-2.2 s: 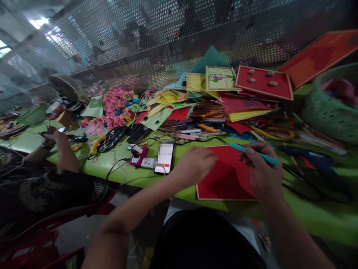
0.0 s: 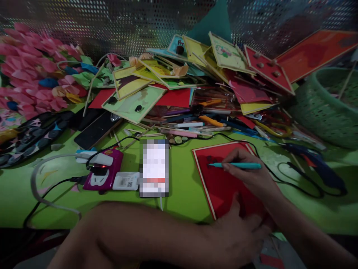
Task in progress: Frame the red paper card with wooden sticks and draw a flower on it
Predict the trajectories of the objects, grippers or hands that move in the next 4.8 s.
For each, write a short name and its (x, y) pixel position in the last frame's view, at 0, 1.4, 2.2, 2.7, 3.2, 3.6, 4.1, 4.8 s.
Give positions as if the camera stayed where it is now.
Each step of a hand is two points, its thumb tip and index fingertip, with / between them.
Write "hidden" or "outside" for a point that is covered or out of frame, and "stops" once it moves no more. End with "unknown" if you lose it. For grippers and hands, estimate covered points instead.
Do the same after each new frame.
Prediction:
teal marker pen: (235, 165) (234, 165) (234, 165) (237, 165) (240, 167) (243, 169) (239, 169) (242, 172)
left hand: (254, 239)/(265, 235) (253, 240)/(264, 236) (253, 240)/(266, 234) (253, 240)/(265, 233) (255, 236)/(271, 230) (255, 239)/(268, 232) stops

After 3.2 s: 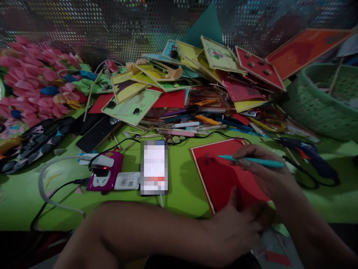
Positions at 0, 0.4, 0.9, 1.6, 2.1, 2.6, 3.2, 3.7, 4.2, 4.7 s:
teal marker pen: (236, 163) (238, 164) (235, 165) (237, 167) (242, 169) (241, 167) (235, 165) (235, 166) (233, 166) (237, 168)

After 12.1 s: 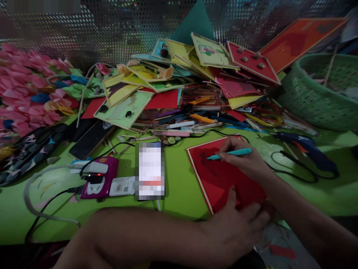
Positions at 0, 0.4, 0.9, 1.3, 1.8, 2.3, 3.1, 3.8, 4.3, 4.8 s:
teal marker pen: (229, 154) (231, 154) (231, 155) (231, 155) (232, 156) (235, 160) (238, 163) (234, 155) stops
right hand: (217, 154)/(223, 155) (219, 154)/(225, 154) (219, 155)/(225, 155) (219, 155)/(225, 155) (220, 156)/(226, 157) (223, 160)/(228, 160) (225, 163)/(231, 164) (222, 155)/(229, 156) (222, 155)/(229, 156) (222, 158)/(228, 159)

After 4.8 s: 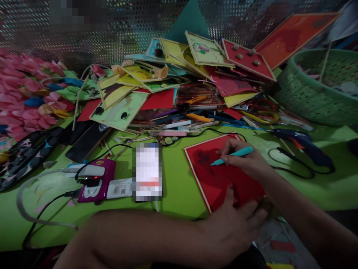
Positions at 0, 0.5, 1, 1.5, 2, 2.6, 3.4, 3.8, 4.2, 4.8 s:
teal marker pen: (232, 156) (234, 161) (234, 153) (232, 153) (232, 153) (233, 154) (236, 162) (239, 173) (183, 195) hidden
left hand: (251, 227)/(264, 218) (251, 226)/(266, 217) (252, 226)/(265, 217) (252, 227)/(264, 217) (251, 227)/(264, 218) (252, 227)/(264, 218) (253, 227)/(266, 218) (254, 235)/(269, 227) unknown
right hand: (219, 157)/(225, 158) (222, 164)/(228, 164) (222, 152)/(228, 154) (220, 152)/(227, 153) (220, 152)/(227, 154) (221, 153)/(227, 155) (223, 163)/(229, 164) (222, 169)/(220, 174) (178, 192)/(161, 194) unknown

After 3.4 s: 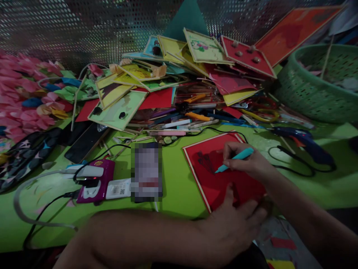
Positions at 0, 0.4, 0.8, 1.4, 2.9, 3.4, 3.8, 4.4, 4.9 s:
teal marker pen: (234, 161) (237, 172) (181, 195) hidden (244, 162) (241, 168) (242, 172) stops
left hand: (252, 226)/(265, 216) (253, 234)/(268, 225) unknown
right hand: (221, 163)/(227, 163) (220, 169)/(219, 174) (176, 193)/(159, 195) unknown

